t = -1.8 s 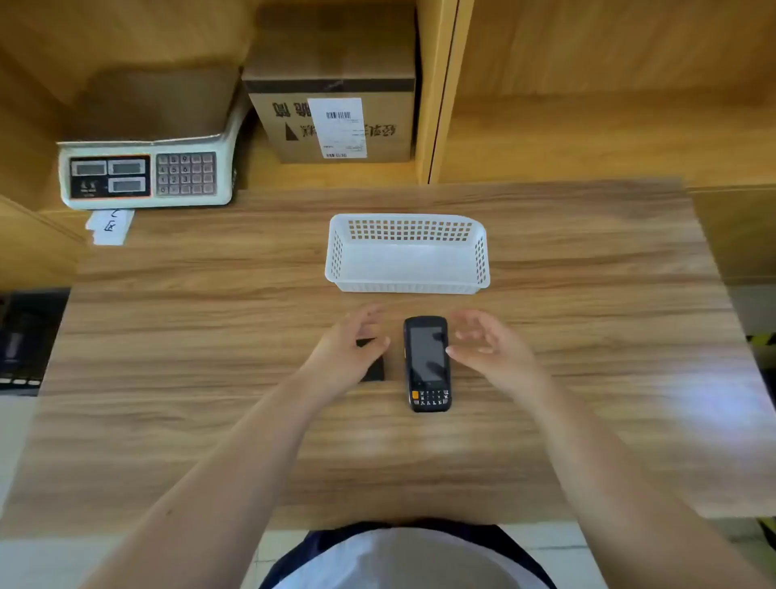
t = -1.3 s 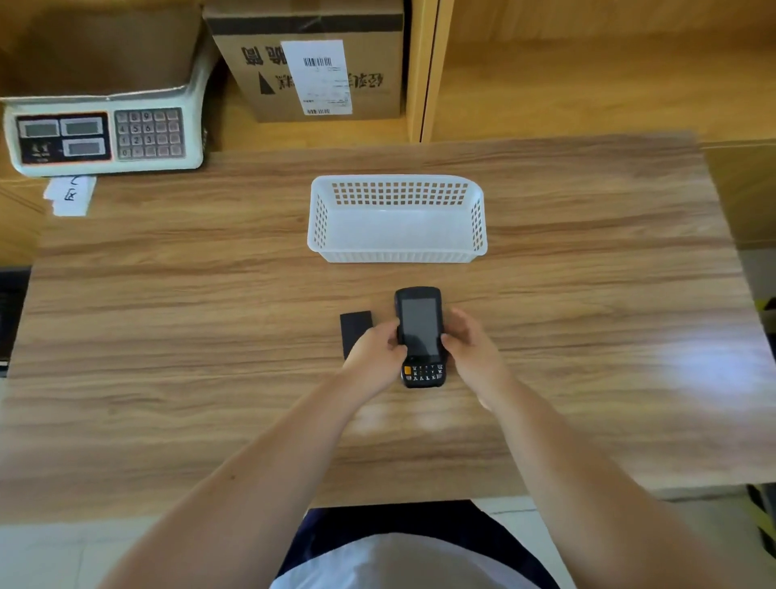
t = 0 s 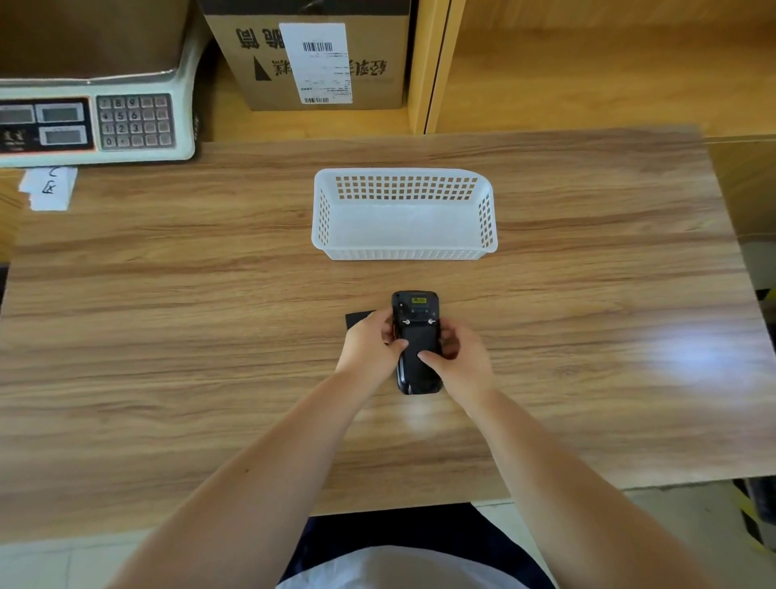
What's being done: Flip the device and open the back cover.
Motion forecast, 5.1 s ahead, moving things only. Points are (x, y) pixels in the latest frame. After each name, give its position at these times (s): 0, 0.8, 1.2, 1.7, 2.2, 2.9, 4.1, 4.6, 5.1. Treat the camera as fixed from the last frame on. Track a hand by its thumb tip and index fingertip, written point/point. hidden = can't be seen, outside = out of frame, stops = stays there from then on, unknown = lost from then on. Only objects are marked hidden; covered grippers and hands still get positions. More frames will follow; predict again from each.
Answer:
left hand: (402, 339)/(402, 309) (379, 347)/(362, 305) (377, 329)/(366, 293) (397, 317)/(399, 282) (398, 315)/(403, 283) (397, 313)/(403, 283) (403, 312)/(405, 290) (412, 343)/(407, 289) (419, 385)/(403, 293)
right hand: (422, 354)/(431, 326) (421, 357)/(434, 322) (439, 333)/(444, 301) (436, 314)/(429, 286) (453, 336)/(438, 311) (449, 325)/(437, 302) (436, 322)/(432, 303) (454, 325)/(426, 317) (440, 340)/(419, 319)

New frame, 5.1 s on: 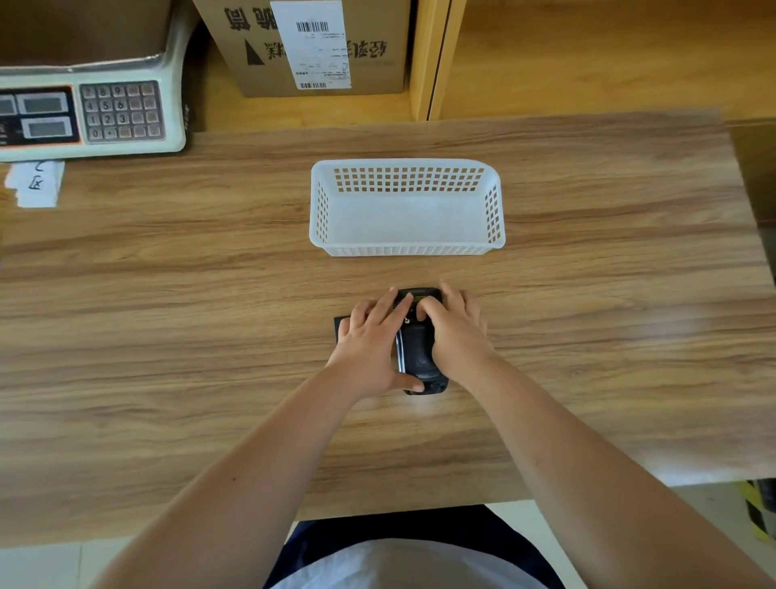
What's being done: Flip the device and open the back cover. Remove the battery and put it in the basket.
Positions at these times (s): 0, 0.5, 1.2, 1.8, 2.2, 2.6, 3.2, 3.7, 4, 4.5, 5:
black plastic back cover: (420, 353) (424, 348) (461, 333) (515, 345) stops
black rectangular battery: hidden hidden (434, 361) (434, 361) (434, 361) (434, 361) (420, 352) (422, 353) (423, 337) (422, 332) (415, 256)
left hand: (423, 387)/(406, 292) (405, 342)/(407, 319) (433, 326)/(440, 307) (506, 345)/(496, 316) (485, 313)/(488, 282) (399, 332)/(405, 290) (414, 382)/(402, 329) (418, 367)/(400, 329) (414, 327)/(414, 325) (392, 314)/(401, 308) (384, 250)/(386, 234)
right hand: (444, 340)/(423, 318) (450, 336)/(435, 310) (484, 332)/(482, 323) (541, 355)/(534, 337) (554, 345)/(547, 322) (444, 346)/(446, 307) (432, 378)/(434, 329) (433, 366)/(437, 331) (447, 324)/(436, 329) (441, 322)/(428, 322) (441, 232)/(442, 229)

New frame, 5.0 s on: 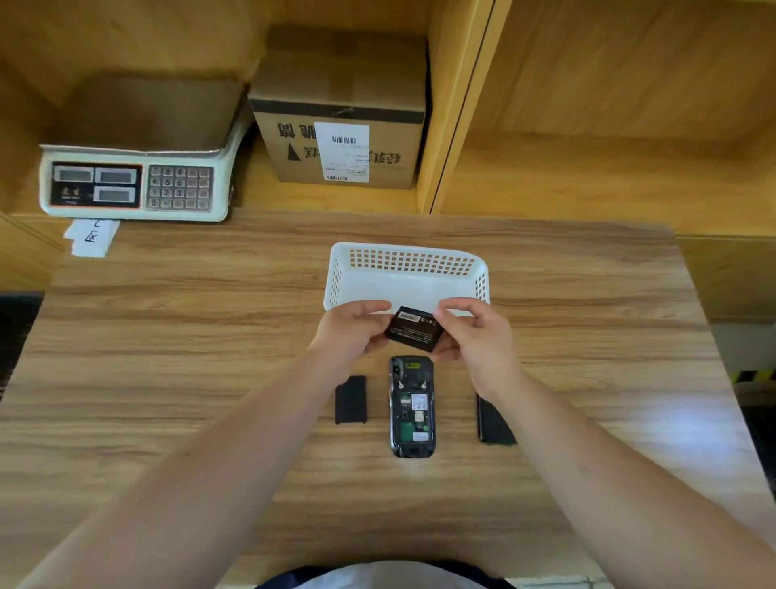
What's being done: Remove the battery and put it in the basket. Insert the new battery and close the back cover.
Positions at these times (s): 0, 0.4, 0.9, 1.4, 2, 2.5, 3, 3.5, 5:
black rectangular battery: (413, 329) (408, 279) (402, 282) (402, 293) stops
black rectangular battery: (350, 400) (350, 400) (350, 400) (350, 400) (350, 400) (350, 400) (350, 400) (352, 398) (431, 376)
left hand: (387, 320)/(390, 308) (382, 279)/(374, 261) (391, 253)/(387, 259) (392, 263)/(389, 273) (388, 262)/(386, 271) (372, 264)/(377, 266) (339, 339)/(344, 329) (329, 383)/(333, 371) (424, 369)/(423, 373)
right hand: (436, 311)/(437, 308) (435, 259)/(430, 265) (418, 284)/(417, 266) (422, 295)/(416, 295) (417, 288)/(420, 280) (433, 286)/(429, 264) (390, 364)/(380, 339) (356, 421)/(348, 364) (457, 370)/(445, 358)

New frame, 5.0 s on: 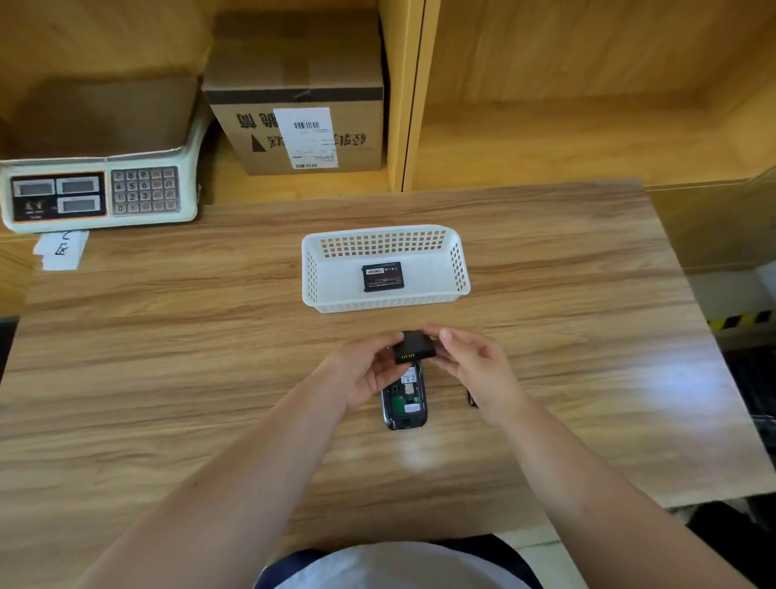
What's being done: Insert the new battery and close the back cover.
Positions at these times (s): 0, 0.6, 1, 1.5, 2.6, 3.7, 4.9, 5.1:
black rectangular battery: (413, 346) (415, 341) (415, 343) (409, 368) (407, 405) (405, 391) stops
left hand: (406, 340)/(405, 345) (408, 359)/(415, 333) (405, 362)/(398, 343) (401, 367)/(415, 369) (409, 440)/(392, 400) (398, 411)/(384, 388) (400, 406)/(380, 377) (394, 372)/(377, 369)
right hand: (436, 336)/(425, 327) (430, 359)/(430, 335) (425, 358)/(428, 343) (423, 369)/(418, 349) (411, 436)/(419, 399) (414, 412)/(425, 365) (411, 406)/(424, 389) (407, 388)/(424, 386)

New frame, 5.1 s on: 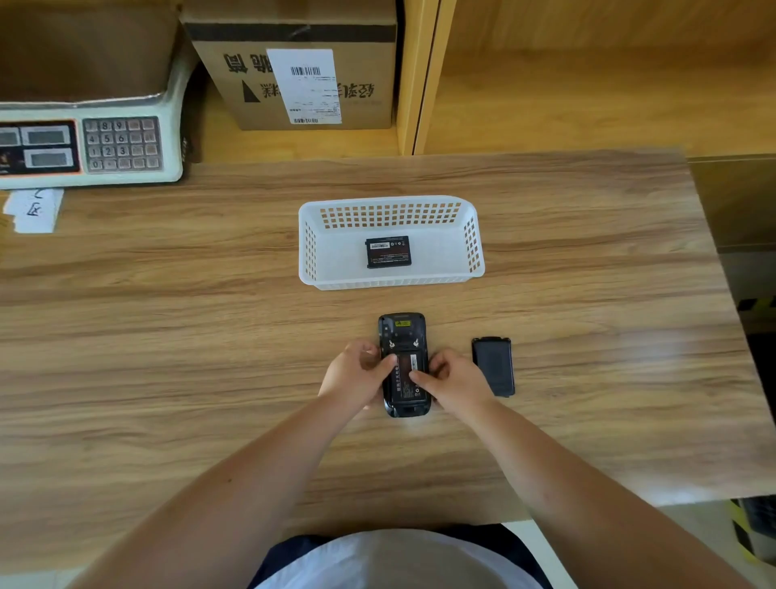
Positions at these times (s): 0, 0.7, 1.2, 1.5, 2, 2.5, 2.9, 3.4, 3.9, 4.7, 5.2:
left hand: (397, 358)/(379, 353) (391, 350)/(378, 344) (397, 378)/(379, 350) (396, 375)/(377, 348) (407, 371)/(396, 348) (410, 376)/(390, 350) (392, 388)/(396, 361) (395, 396)/(386, 361) (392, 405)/(386, 360) (412, 398)/(395, 323) (408, 391)/(394, 331)
right hand: (410, 375)/(428, 373) (409, 354)/(429, 368) (409, 392)/(427, 372) (408, 387)/(425, 365) (498, 373)/(502, 353) (506, 386)/(510, 361) (425, 406)/(427, 360) (418, 407)/(424, 363) (429, 410)/(423, 367) (413, 397)/(415, 333) (414, 387)/(422, 347)

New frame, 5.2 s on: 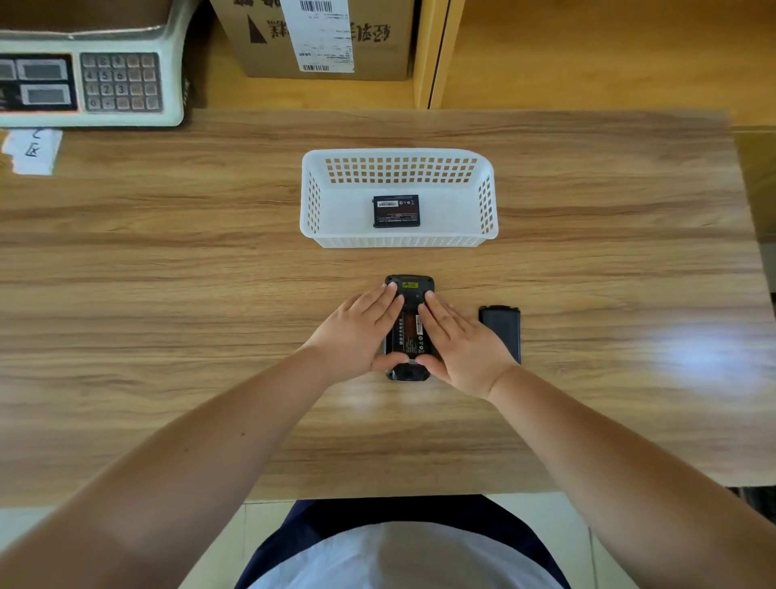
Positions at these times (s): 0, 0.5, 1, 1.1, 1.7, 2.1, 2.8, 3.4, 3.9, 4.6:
black plastic back cover: (501, 334) (501, 334) (501, 334) (501, 334) (501, 334) (501, 334) (501, 334) (504, 336) (506, 345) (432, 321)
left hand: (408, 353)/(398, 293) (400, 336)/(399, 315) (401, 357)/(400, 324) (400, 351)/(399, 319) (398, 344)/(381, 321) (405, 353)/(374, 318) (427, 338)/(422, 303) (505, 343)/(494, 296) (502, 341)/(496, 305) (413, 295)/(421, 277)
right hand: (414, 350)/(426, 312) (421, 335)/(420, 321) (414, 362)/(427, 329) (416, 356)/(428, 324) (414, 359)/(437, 324) (414, 354)/(431, 326) (458, 363)/(461, 338) (521, 363)/(527, 318) (522, 351)/(538, 328) (440, 318)/(452, 291)

